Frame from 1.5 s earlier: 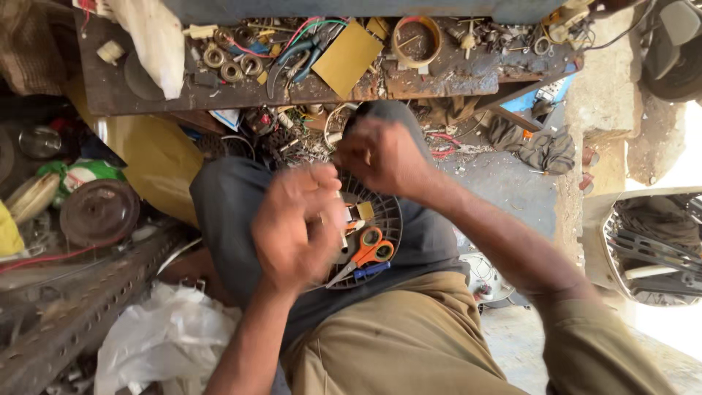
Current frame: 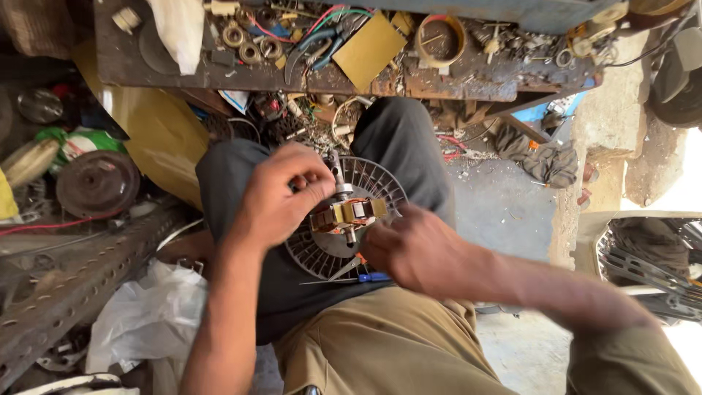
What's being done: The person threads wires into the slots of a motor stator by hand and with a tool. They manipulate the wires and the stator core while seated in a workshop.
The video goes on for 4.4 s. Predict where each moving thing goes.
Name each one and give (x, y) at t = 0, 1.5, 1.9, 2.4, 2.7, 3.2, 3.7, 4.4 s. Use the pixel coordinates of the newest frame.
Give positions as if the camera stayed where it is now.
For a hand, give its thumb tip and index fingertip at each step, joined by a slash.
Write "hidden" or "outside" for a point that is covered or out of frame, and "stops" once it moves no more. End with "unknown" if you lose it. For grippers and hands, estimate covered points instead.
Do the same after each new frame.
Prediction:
motor stator with shaft: (348, 214) (360, 202) (354, 203) (345, 208) (358, 193) (356, 200) (356, 197) (355, 206)
thin copper wire: hidden (375, 119) (375, 117) (376, 115) (376, 114) (380, 171) (380, 160) (380, 142)
left hand: (343, 188)/(341, 178) (362, 212)/(361, 202) (339, 208)/(343, 198) (343, 184)/(343, 175) (368, 208)/(368, 188) (355, 226)/(358, 213) (346, 211)/(346, 201) (352, 231)/(361, 220)
right hand: (380, 245)/(379, 235) (366, 159)/(366, 153) (399, 239)/(390, 233) (381, 243)/(373, 235) (366, 157)/(368, 151) (381, 184)/(386, 176) (398, 231)/(394, 222) (405, 252)/(391, 236)

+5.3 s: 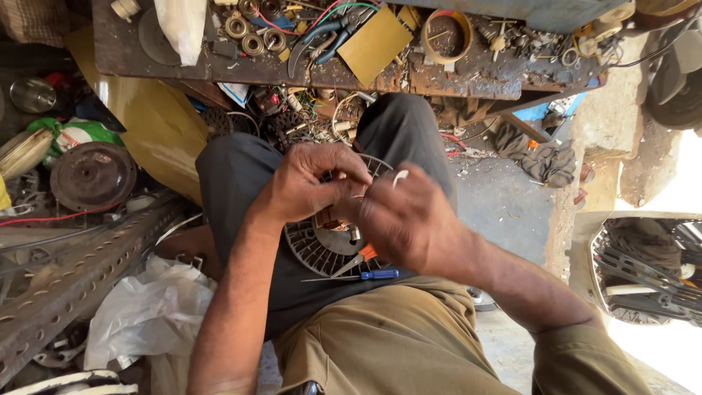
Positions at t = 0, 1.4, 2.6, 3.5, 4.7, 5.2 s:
motor stator with shaft: (338, 213) (350, 218) (359, 213) (365, 214) (361, 205) (355, 209)
thin copper wire: (362, 195) (376, 206) (394, 135) (403, 138) hidden hidden
left hand: (360, 190)/(361, 177) (359, 200)/(360, 191) (371, 237)/(372, 224) (367, 242)/(366, 232) (350, 209)/(354, 199) (351, 185)/(353, 177)
right hand: (359, 226)/(341, 202) (374, 225)/(376, 214) (407, 215)/(398, 207) (407, 202)/(400, 198) (406, 242)/(403, 229) (383, 238)/(374, 229)

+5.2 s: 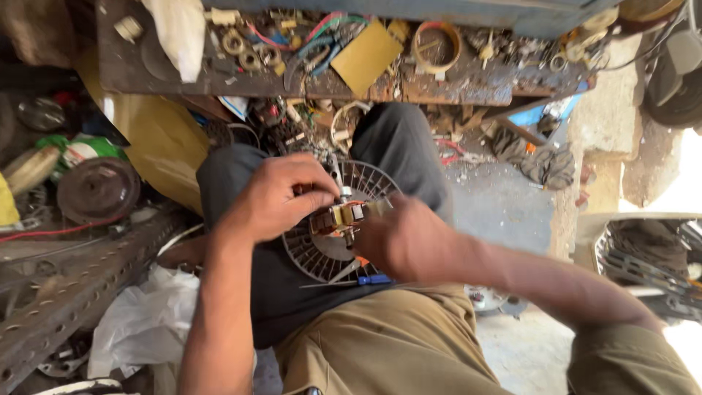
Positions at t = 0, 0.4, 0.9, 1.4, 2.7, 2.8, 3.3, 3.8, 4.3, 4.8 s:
thin copper wire: hidden hidden (361, 174) hidden (366, 140) (371, 140) (401, 140) (383, 144) (368, 148) (376, 176)
left hand: (338, 193)/(340, 185) (351, 202)/(349, 197) (355, 235)/(357, 224) (359, 232)/(365, 218) (353, 231)/(356, 221) (348, 204)/(344, 200) (356, 244)/(353, 231) (345, 184)/(339, 177) (354, 246)/(353, 232) (339, 285)/(347, 266)
right hand: (374, 243)/(364, 235) (351, 163)/(352, 157) (363, 178)/(365, 172) (398, 198)/(387, 188) (365, 179)/(365, 172) (350, 166)/(354, 159) (408, 219)/(397, 206) (354, 203)/(351, 196) (381, 205)/(372, 202) (383, 122)/(377, 129)

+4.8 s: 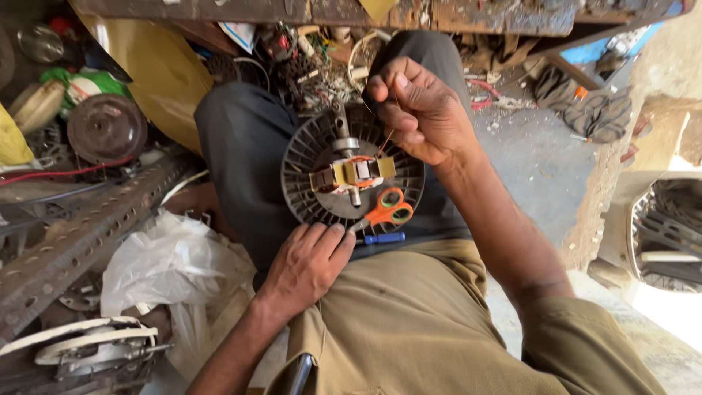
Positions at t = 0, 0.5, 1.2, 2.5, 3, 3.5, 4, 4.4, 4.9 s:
motor stator with shaft: (352, 173) (344, 183) (347, 160) (358, 157) (355, 171) (360, 179) (358, 162) (351, 174) (340, 168)
thin copper wire: (386, 140) hidden hidden hidden hidden (363, 119) (375, 76) (371, 148) hidden
blue-handled screwdriver: (375, 239) (336, 265) (286, 274) (368, 260) (363, 247) stops
left hand: (339, 254)/(348, 236) (321, 255)/(328, 248) (326, 234)/(317, 233) (337, 261)/(341, 252) (355, 186)/(348, 166) (363, 135)/(346, 135) (354, 181)/(354, 166) (339, 152)/(338, 144) (356, 130)/(346, 119)
right hand: (399, 78)/(391, 86) (344, 207)/(336, 166) (334, 187)/(337, 145) (369, 187)/(356, 147) (376, 170)/(370, 158) (366, 124)/(369, 116) (379, 134)/(372, 128) (396, 223)/(389, 209) (379, 157)/(379, 148)

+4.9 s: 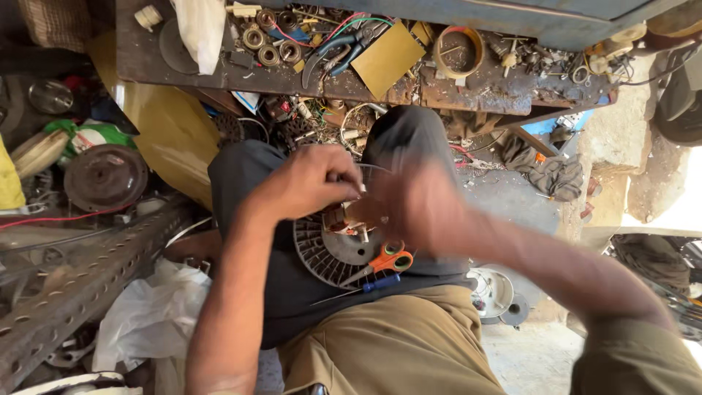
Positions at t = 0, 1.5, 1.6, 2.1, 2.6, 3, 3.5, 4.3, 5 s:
motor stator with shaft: (347, 216) (360, 219) (365, 226) (362, 211) (369, 211) (357, 231) (358, 225) (351, 220) (360, 222)
left hand: (364, 184)/(355, 174) (365, 240)/(373, 225) (363, 218)/(362, 213) (371, 240)/(376, 224) (357, 220)/(357, 214) (364, 195)/(355, 190) (355, 191)/(348, 186) (354, 201)/(353, 191) (354, 211)/(354, 205)
right hand: (385, 207)/(385, 200) (407, 202)/(405, 195) (370, 177)/(367, 172) (402, 192)/(401, 187) (417, 255)/(400, 239) (389, 206)/(391, 198) (366, 166)/(363, 162) (387, 245)/(385, 234) (398, 257)/(393, 246)

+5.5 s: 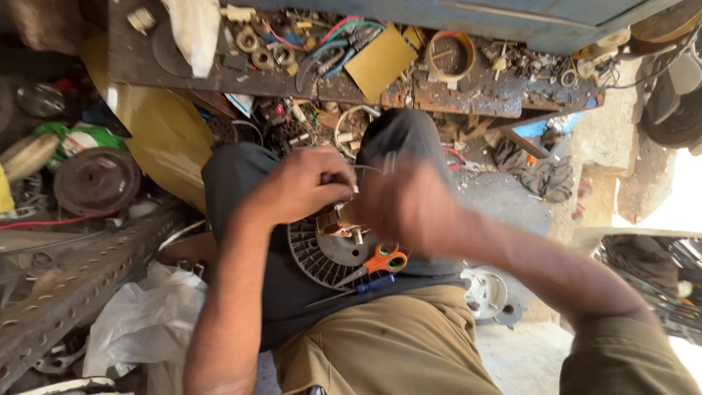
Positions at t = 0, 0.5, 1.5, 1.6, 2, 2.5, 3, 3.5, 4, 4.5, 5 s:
motor stator with shaft: (340, 219) (355, 208) (357, 204) (359, 208) (354, 202) (355, 208) (359, 207) (354, 208) (355, 216) (355, 206) (357, 201)
thin copper wire: (364, 164) (356, 152) (370, 132) (371, 130) (374, 167) (369, 134) hidden hidden hidden hidden hidden
left hand: (358, 190)/(349, 182) (353, 173)/(345, 168) (362, 227)/(364, 218) (357, 222)/(358, 210) (344, 194)/(344, 188) (348, 233)/(350, 222) (365, 223)/(362, 192) (345, 186)/(346, 179) (361, 180)/(347, 173) (354, 223)/(351, 213) (359, 230)/(363, 218)
right hand: (370, 215)/(372, 207) (366, 152)/(375, 150) (401, 199)/(392, 187) (368, 176)/(363, 168) (389, 254)/(386, 243) (363, 179)/(358, 179) (416, 235)/(407, 221) (385, 251)/(382, 239) (374, 167)/(370, 160) (363, 165)/(362, 158) (408, 233)/(401, 219)

